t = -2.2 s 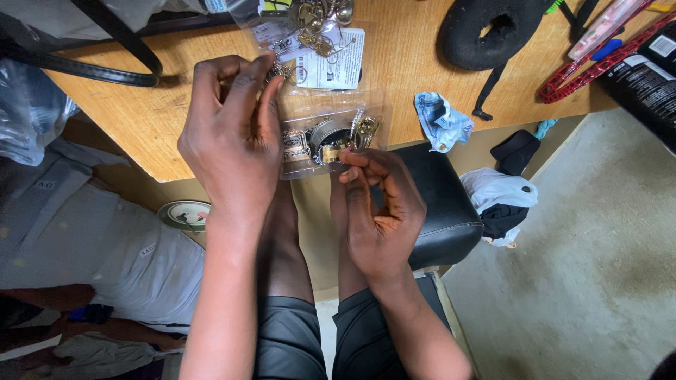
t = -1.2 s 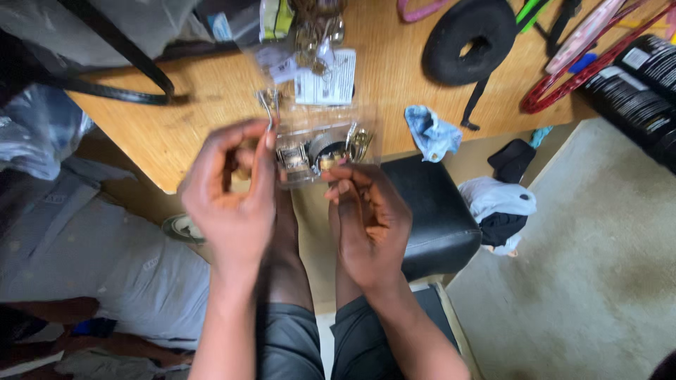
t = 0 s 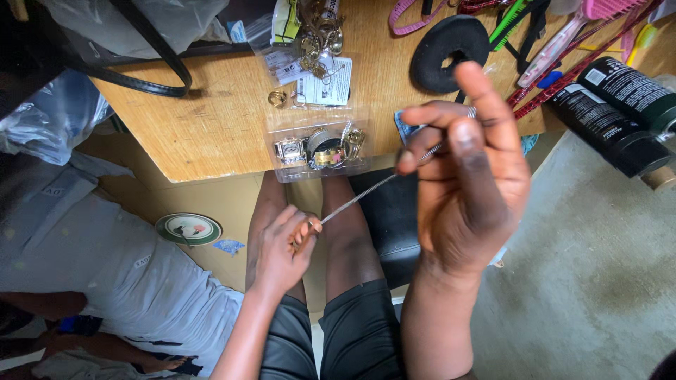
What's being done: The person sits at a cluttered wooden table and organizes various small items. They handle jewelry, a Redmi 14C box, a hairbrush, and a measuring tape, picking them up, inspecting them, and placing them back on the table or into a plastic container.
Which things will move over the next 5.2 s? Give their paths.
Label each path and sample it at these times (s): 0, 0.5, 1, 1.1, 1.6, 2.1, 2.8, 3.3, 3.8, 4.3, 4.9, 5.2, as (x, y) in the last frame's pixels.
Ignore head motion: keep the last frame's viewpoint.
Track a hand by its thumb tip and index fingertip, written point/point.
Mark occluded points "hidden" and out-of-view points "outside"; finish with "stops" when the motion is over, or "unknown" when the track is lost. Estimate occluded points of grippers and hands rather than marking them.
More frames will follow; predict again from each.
silver chain: (361, 195) (327, 168) (299, 224) (314, 221) (328, 233) (321, 228) (308, 205) (306, 172) (297, 149) (298, 142) (298, 142) hidden
left hand: (313, 234)/(315, 225) (289, 219)/(288, 237) (285, 251)/(325, 249) (300, 253)/(325, 244) (332, 278)/(347, 268) (316, 278)/(328, 257) (309, 253)/(316, 229) (310, 207)/(312, 189) (305, 161)/(297, 147) (296, 165)/(295, 144) (283, 152)/(276, 143) (289, 103)/(275, 91)
right hand: (465, 127)/(465, 81) (410, 262)/(392, 240) (324, 289)/(317, 274) (319, 286)/(312, 270) (337, 227)/(319, 220) (319, 178)/(304, 177) (313, 159)/(298, 161) (343, 159)/(328, 158) (358, 161)/(345, 157) (367, 160)/(355, 157) (376, 150)/(365, 146) (406, 124)/(390, 118)

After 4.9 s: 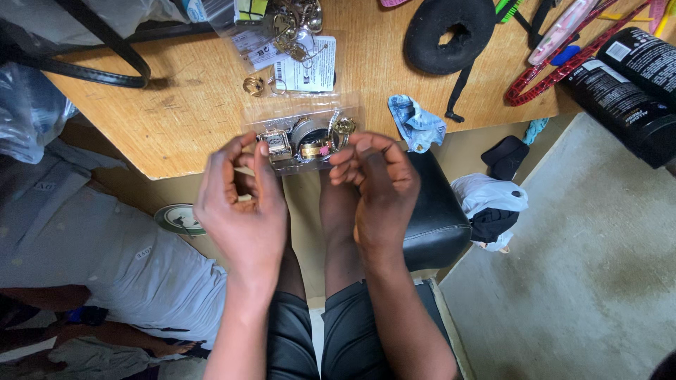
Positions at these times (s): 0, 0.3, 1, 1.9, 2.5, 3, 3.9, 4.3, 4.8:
small clear zip bag with label: (248, 40) (248, 40) (266, 53) (222, 66) (179, 127) (176, 118) stops
chunky gold earring: hidden hidden hidden (313, 38) (322, 37) (351, 29) (398, 27) (398, 42) (360, 73)
rose gold chain: hidden hidden hidden (273, 66) (273, 66) (273, 66) (287, 50) (287, 134) (296, 148)
left hand: (259, 150)/(251, 139) (258, 94)/(240, 81) (255, 16)/(240, 25) (211, 98)/(200, 102) (172, 143)/(142, 131) (211, 116)/(192, 100) (294, 74)/(278, 49) (287, 158)/(278, 139) (255, 135)/(242, 123)
right hand: (365, 144)/(353, 139) (397, 113)/(380, 106) (388, 89)/(375, 82) (354, 48)/(362, 22) (328, 32)/(331, 26) (339, 34)/(352, 17) (400, 31)/(392, 3) (401, 42)/(392, 15) (345, 103)/(323, 61)

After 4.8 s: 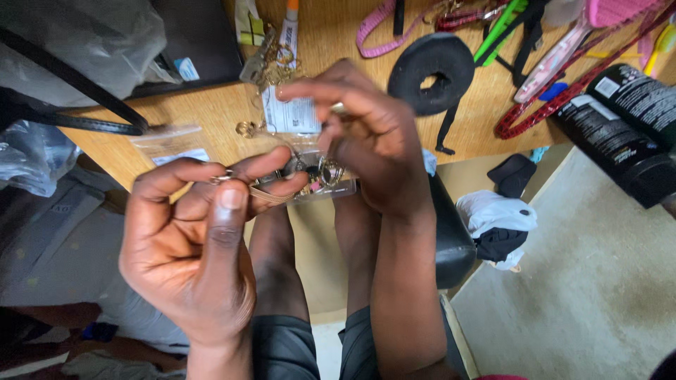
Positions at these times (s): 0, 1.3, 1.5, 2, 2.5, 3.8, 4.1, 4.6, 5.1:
chunky gold earring: (338, 108) (344, 159) (367, 163) (359, 177) (350, 192) hidden hidden hidden hidden
rose gold chain: (264, 194) (249, 179) (269, 180) (276, 169) (309, 167) stops
chunky gold earring: (262, 95) (262, 95) (262, 95) (262, 95) (262, 95) (262, 95) (281, 91) (286, 98) (289, 110)
thin gold necklace with pendant: hidden (256, 88) (256, 88) (256, 88) (256, 88) hidden hidden (276, 79) (285, 81)
left hand: (227, 182)/(215, 170) (204, 196)/(197, 182) (228, 196)/(223, 185) (257, 195)/(252, 184) (252, 198)/(253, 186) (291, 88)/(267, 79) (282, 97)/(268, 84) (290, 114)/(274, 102) (293, 112)/(275, 104)
right hand: (319, 141)/(296, 103) (308, 169)/(307, 165) (334, 171)/(340, 163) (299, 182)/(289, 161) (329, 198)/(335, 185) (348, 134)/(342, 124) (354, 130)/(348, 119) (354, 122)/(351, 113) (355, 126)/(353, 113)

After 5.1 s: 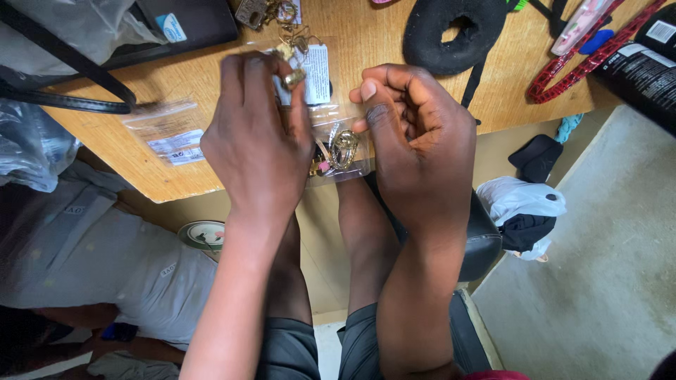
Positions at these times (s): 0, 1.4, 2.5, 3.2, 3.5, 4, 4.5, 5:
chunky gold earring: (294, 78) (257, 176) (277, 166) hidden hidden hidden hidden hidden
thin gold necklace with pendant: (288, 49) (242, 68) (243, 79) (231, 207) (261, 175) (268, 154) (277, 177) (374, 227)
left hand: (299, 85)/(279, 76) (264, 186)/(246, 166) (239, 96)/(221, 88) (214, 210)/(191, 197) (204, 197)/(177, 189) (165, 182)/(160, 174) (157, 167)/(158, 159) (288, 186)/(291, 178)
right hand: (369, 91)/(365, 78) (380, 84)/(370, 70) (381, 83)/(371, 73) (253, 220)/(231, 173) (322, 169)/(320, 151) (369, 143)/(378, 124) (412, 175)/(418, 155) (471, 308)/(469, 290)

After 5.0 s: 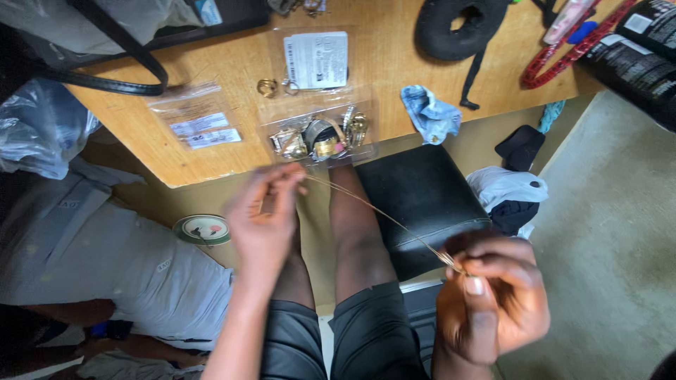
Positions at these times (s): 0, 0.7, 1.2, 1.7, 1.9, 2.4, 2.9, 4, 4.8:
thin gold necklace with pendant: (380, 211) (391, 198) (367, 178) (381, 186) (361, 184) (357, 183) (355, 145) hidden hidden
flat gray metal pendant: (287, 0) (287, 0) (287, 0) (287, 0) (287, 0) (287, 0) (287, 0) (309, 33) (384, 107)
left hand: (294, 174)/(297, 167) (366, 170)/(360, 152) (284, 153)/(290, 154) (263, 90)/(272, 100) (248, 78)/(256, 85) (241, 50)/(253, 71) (240, 53)/(252, 69) (312, 58)/(299, 62) (286, 75)/(288, 72)
right hand: (474, 281)/(471, 266) (424, 250)/(425, 237) (370, 208)/(371, 193) (388, 226)/(392, 211) (369, 215)/(370, 199) (367, 207)/(368, 189) (373, 188)/(378, 157) (382, 103)/(377, 89) (375, 115)/(384, 109)

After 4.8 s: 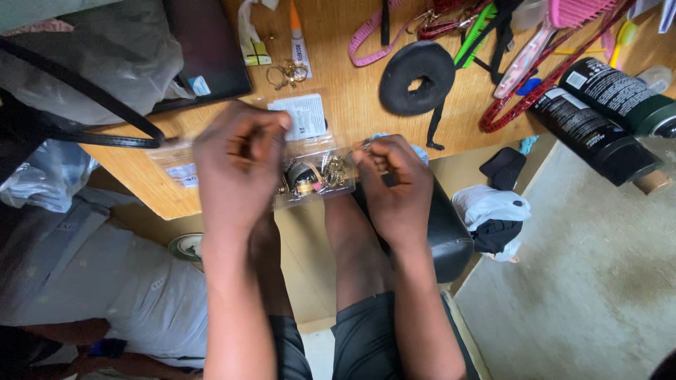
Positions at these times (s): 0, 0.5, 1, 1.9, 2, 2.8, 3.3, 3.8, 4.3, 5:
flat gray metal pendant: (362, 148) (341, 166) (337, 165) hidden hidden hidden hidden hidden hidden hidden
tangled gold hoop jewelry: (286, 75) (286, 75) (286, 75) (328, 91) (332, 102) (341, 146) (355, 143) (350, 130) (347, 131) (329, 146)
left hand: (278, 126)/(280, 122) (223, 93)/(232, 87) (218, 105)/(221, 92) (286, 115)/(285, 103) (294, 118)/(300, 108) (290, 136)/(285, 129) (220, 118)/(217, 117) (308, 146)/(303, 132) (323, 153)/(319, 139) (320, 144)/(314, 133)
right hand: (356, 154)/(363, 149) (338, 173)/(349, 171) (341, 175)/(352, 179) (338, 96)/(342, 85) (342, 112)/(346, 102) (347, 152)/(353, 147) (363, 152)/(367, 142) (356, 144)/(359, 129) (357, 141)/(356, 128) (339, 151)/(336, 142)

